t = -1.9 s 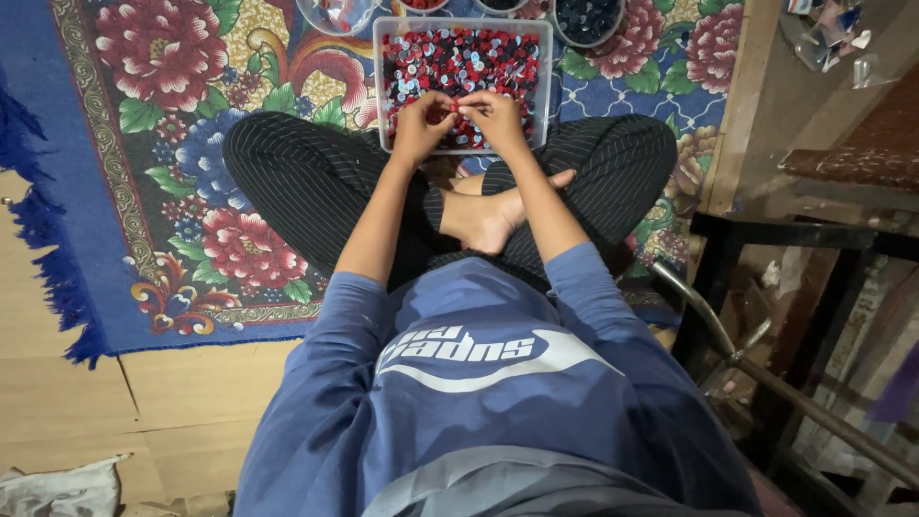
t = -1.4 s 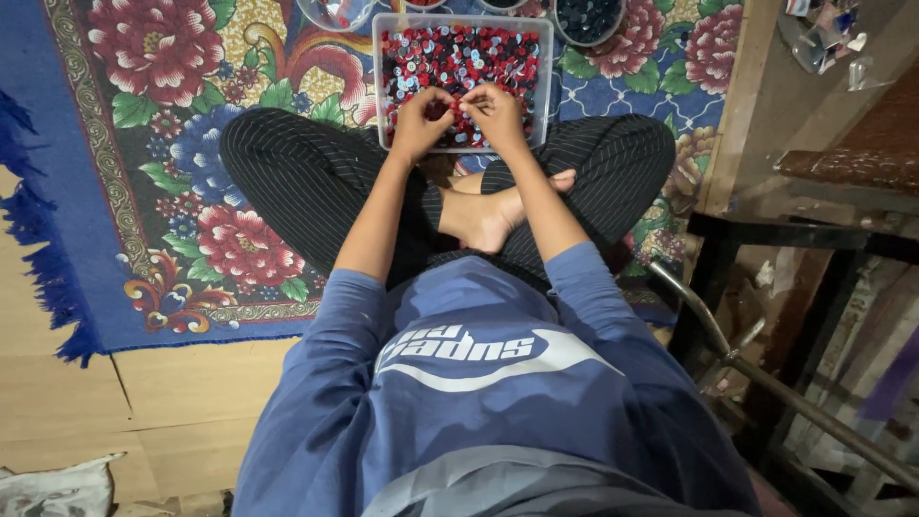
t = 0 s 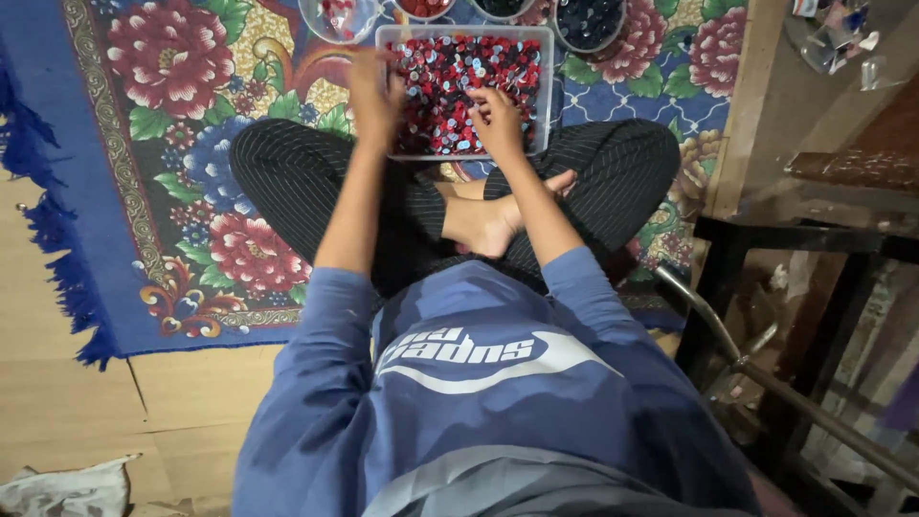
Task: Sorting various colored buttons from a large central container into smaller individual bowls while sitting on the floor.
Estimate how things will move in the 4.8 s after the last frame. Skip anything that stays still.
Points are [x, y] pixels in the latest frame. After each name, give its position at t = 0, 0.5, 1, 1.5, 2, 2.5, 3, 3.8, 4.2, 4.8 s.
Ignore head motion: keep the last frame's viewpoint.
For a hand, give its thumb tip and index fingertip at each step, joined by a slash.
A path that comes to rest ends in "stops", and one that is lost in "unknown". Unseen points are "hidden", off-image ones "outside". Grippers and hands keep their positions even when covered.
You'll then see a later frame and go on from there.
left hand: [391, 75]/[392, 52] [445, 122]/[444, 112] [445, 103]/[444, 95] [443, 97]/[444, 89] [440, 103]/[436, 91] [451, 110]/[451, 99] [451, 115]/[444, 108] [377, 9]/outside [455, 123]/[452, 106] [454, 112]/[452, 107]
right hand: [472, 113]/[470, 93] [465, 120]/[464, 113] [483, 105]/[476, 95] [483, 122]/[477, 114] [472, 143]/[461, 122] [467, 125]/[466, 115] [468, 117]/[464, 105] [465, 115]/[464, 105] [464, 112]/[461, 101] [464, 112]/[455, 107]

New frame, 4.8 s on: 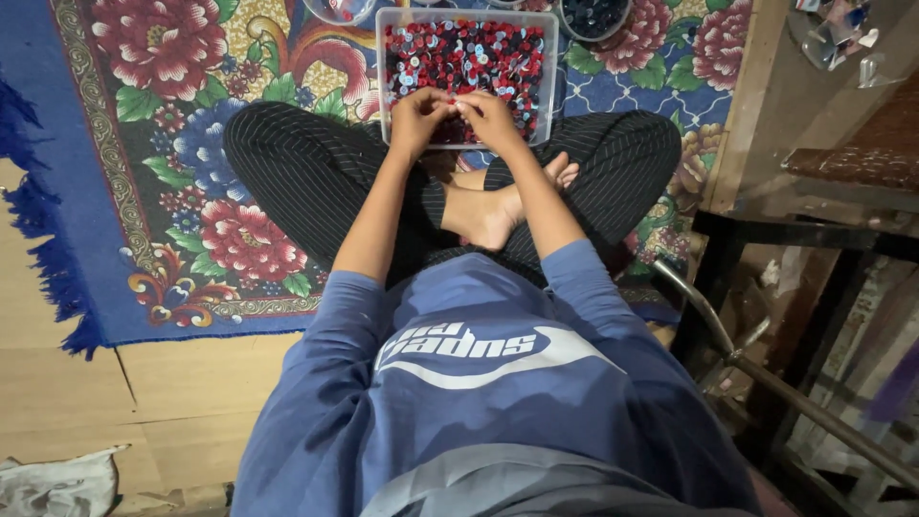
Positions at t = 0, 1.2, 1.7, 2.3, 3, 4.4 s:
left hand: [451, 107]/[449, 102] [435, 118]/[415, 64] [425, 115]/[418, 89] [453, 71]/[455, 64] [441, 101]/[438, 90] outside
right hand: [461, 107]/[452, 102] [450, 125]/[433, 82] [474, 100]/[471, 83] [509, 90]/[505, 67] [506, 87]/[502, 64] [503, 83]/[507, 60]

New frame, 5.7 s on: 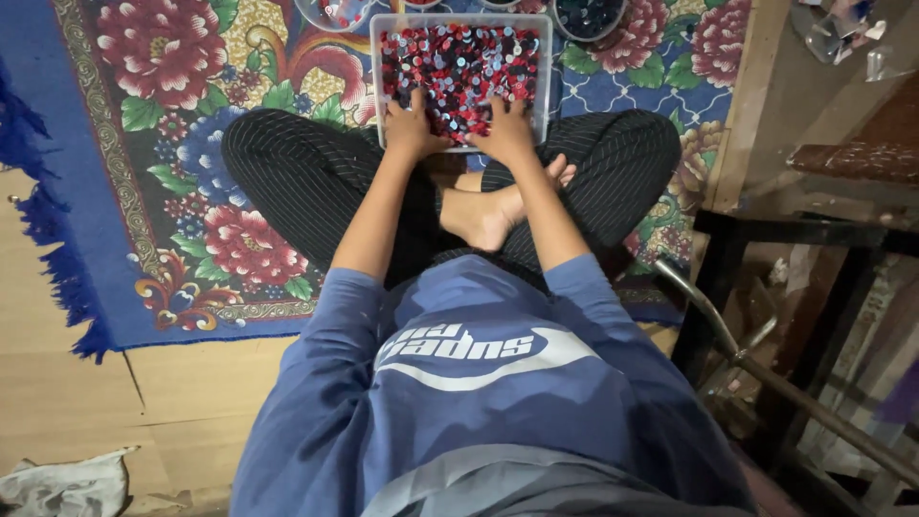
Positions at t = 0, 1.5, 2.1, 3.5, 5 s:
left hand: [448, 144]/[416, 89] [444, 126]/[446, 111] [444, 132]/[447, 123] [451, 107]/[454, 99] [422, 76]/[425, 73]
right hand: [469, 138]/[490, 98] [476, 108]/[476, 97] [472, 77]/[461, 52] [465, 102]/[467, 84] [465, 111]/[464, 96]

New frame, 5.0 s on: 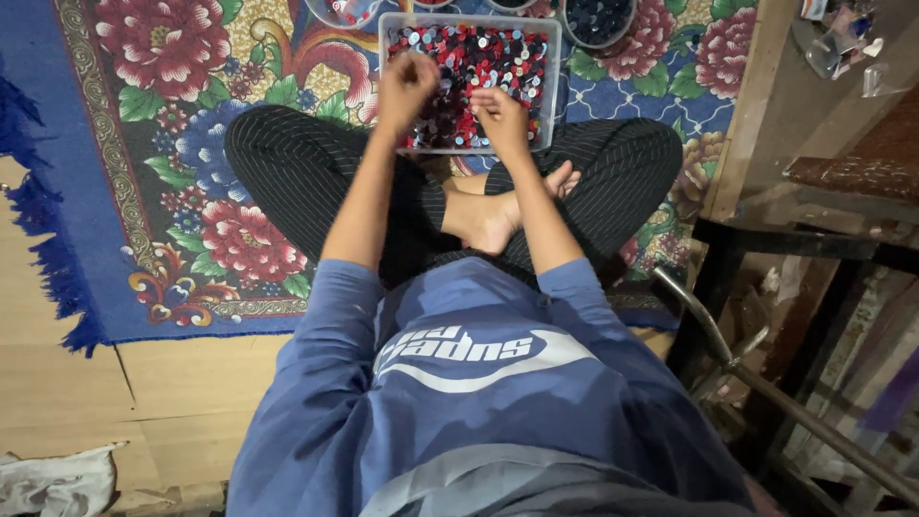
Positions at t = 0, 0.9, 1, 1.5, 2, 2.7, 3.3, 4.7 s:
left hand: [433, 72]/[437, 69] [452, 114]/[454, 102] [459, 120]/[460, 104] [455, 117]/[454, 102] [457, 113]/[460, 101] [360, 6]/outside [443, 133]/[443, 108] [467, 104]/[470, 82]
right hand: [475, 109]/[474, 94] [469, 122]/[465, 113] [467, 114]/[465, 106] [467, 114]/[459, 103] [470, 110]/[465, 97] [484, 100]/[485, 82] [461, 129]/[455, 118] [499, 98]/[498, 83]

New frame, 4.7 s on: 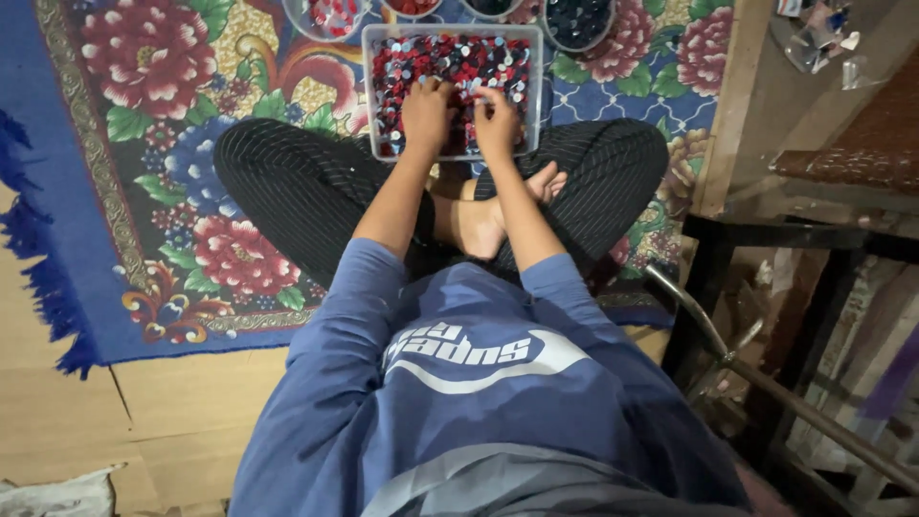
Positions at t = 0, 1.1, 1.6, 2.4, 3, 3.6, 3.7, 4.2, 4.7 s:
small red button: [475, 95] [474, 94] [450, 99] hidden hidden hidden hidden hidden hidden
left hand: [448, 111]/[450, 89] [355, 25]/outside [444, 116]/[442, 97] [384, 45]/[386, 45] [397, 100]/[397, 69] [427, 102]/[427, 93] [431, 105]/[425, 93] [363, 25]/[358, 11] [414, 91]/[414, 78]
right hand: [479, 104]/[477, 89] [476, 105]/[472, 89] [456, 111]/[453, 94] [470, 110]/[461, 95] [474, 107]/[467, 89] stops

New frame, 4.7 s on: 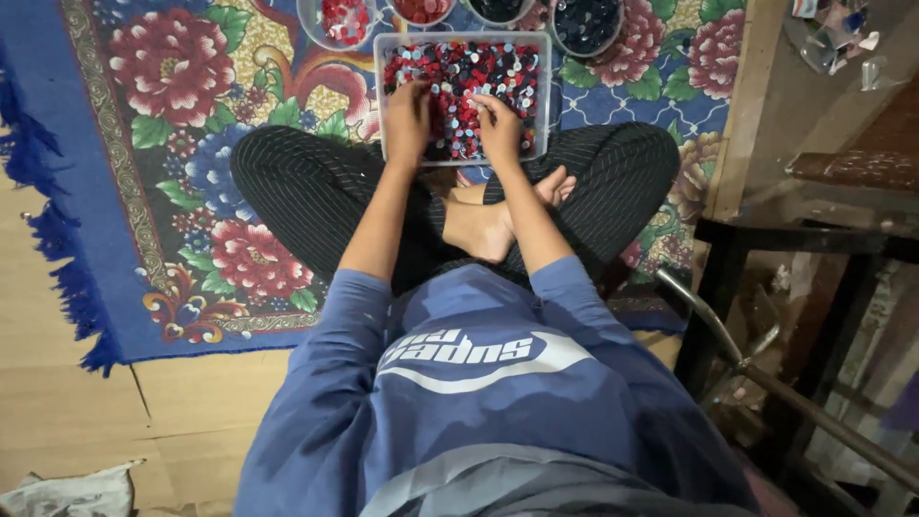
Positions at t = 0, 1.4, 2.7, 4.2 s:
left hand: [424, 99]/[424, 85] [461, 118]/[461, 107] [491, 147]/[479, 110] [441, 101]/[441, 71]

